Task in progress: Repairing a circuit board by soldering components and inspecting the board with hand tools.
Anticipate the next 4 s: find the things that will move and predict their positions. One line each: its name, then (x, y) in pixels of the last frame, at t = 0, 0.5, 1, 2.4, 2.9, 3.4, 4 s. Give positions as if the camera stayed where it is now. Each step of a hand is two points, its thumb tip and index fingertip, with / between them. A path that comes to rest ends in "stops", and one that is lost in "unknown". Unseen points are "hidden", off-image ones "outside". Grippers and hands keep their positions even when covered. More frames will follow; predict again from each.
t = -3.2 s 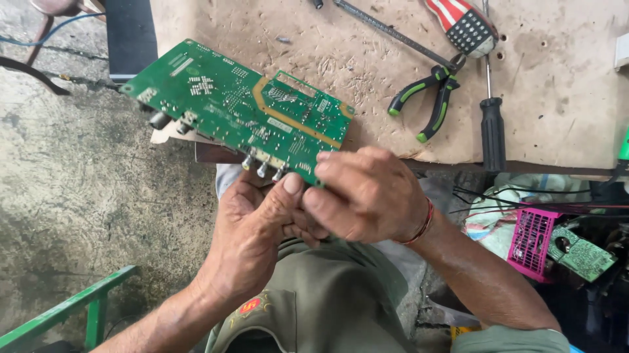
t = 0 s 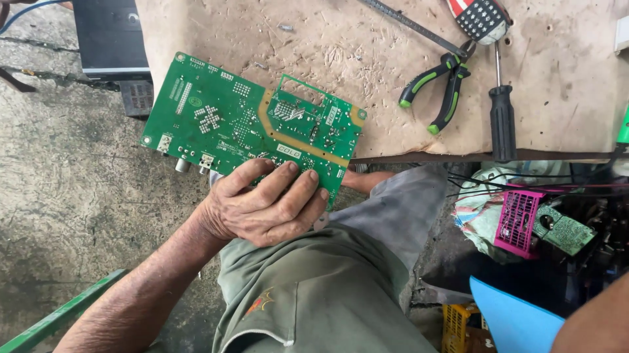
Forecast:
green-handled soldering iron: (624, 126) hidden hidden (427, 238) (437, 231) (446, 228) (431, 231)

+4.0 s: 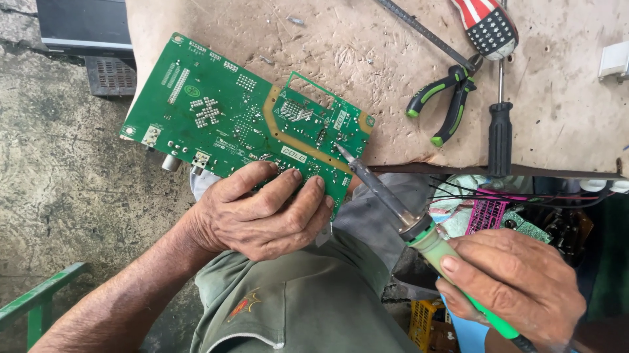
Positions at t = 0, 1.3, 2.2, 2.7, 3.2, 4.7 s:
green circuit board: (249, 124) (269, 119) hidden hidden (297, 8) (322, 69)
green-handled soldering iron: (430, 243) (563, 174) (615, 129) stops
flat dark metal blade: hidden hidden hidden hidden (523, 102) (441, 44)
left hand: (321, 208)/(330, 204) (366, 199)/(364, 174) unknown
right hand: (434, 280)/(443, 258) (529, 211)/(556, 191) (569, 56)/(601, 66) unknown

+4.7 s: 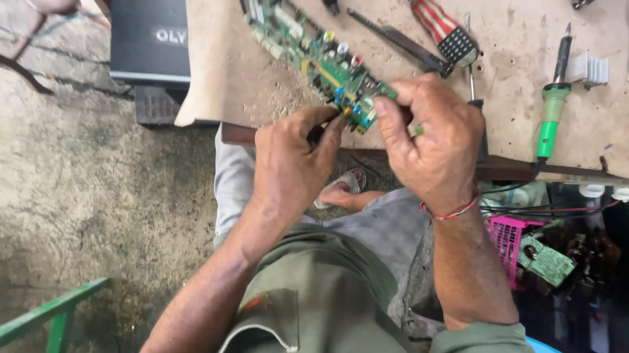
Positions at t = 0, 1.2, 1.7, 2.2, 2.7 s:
green circuit board: (319, 61) (322, 70) (325, 71) (291, 88) (274, 116)
left hand: (342, 120)/(337, 116) (335, 117)/(334, 117) (334, 119)/(330, 114) (325, 140)/(306, 127) (323, 160)/(324, 167)
right hand: (382, 98)/(389, 93) (380, 111)/(386, 104) (378, 128)/(387, 120) (364, 136)/(371, 124) (367, 212)/(366, 191)

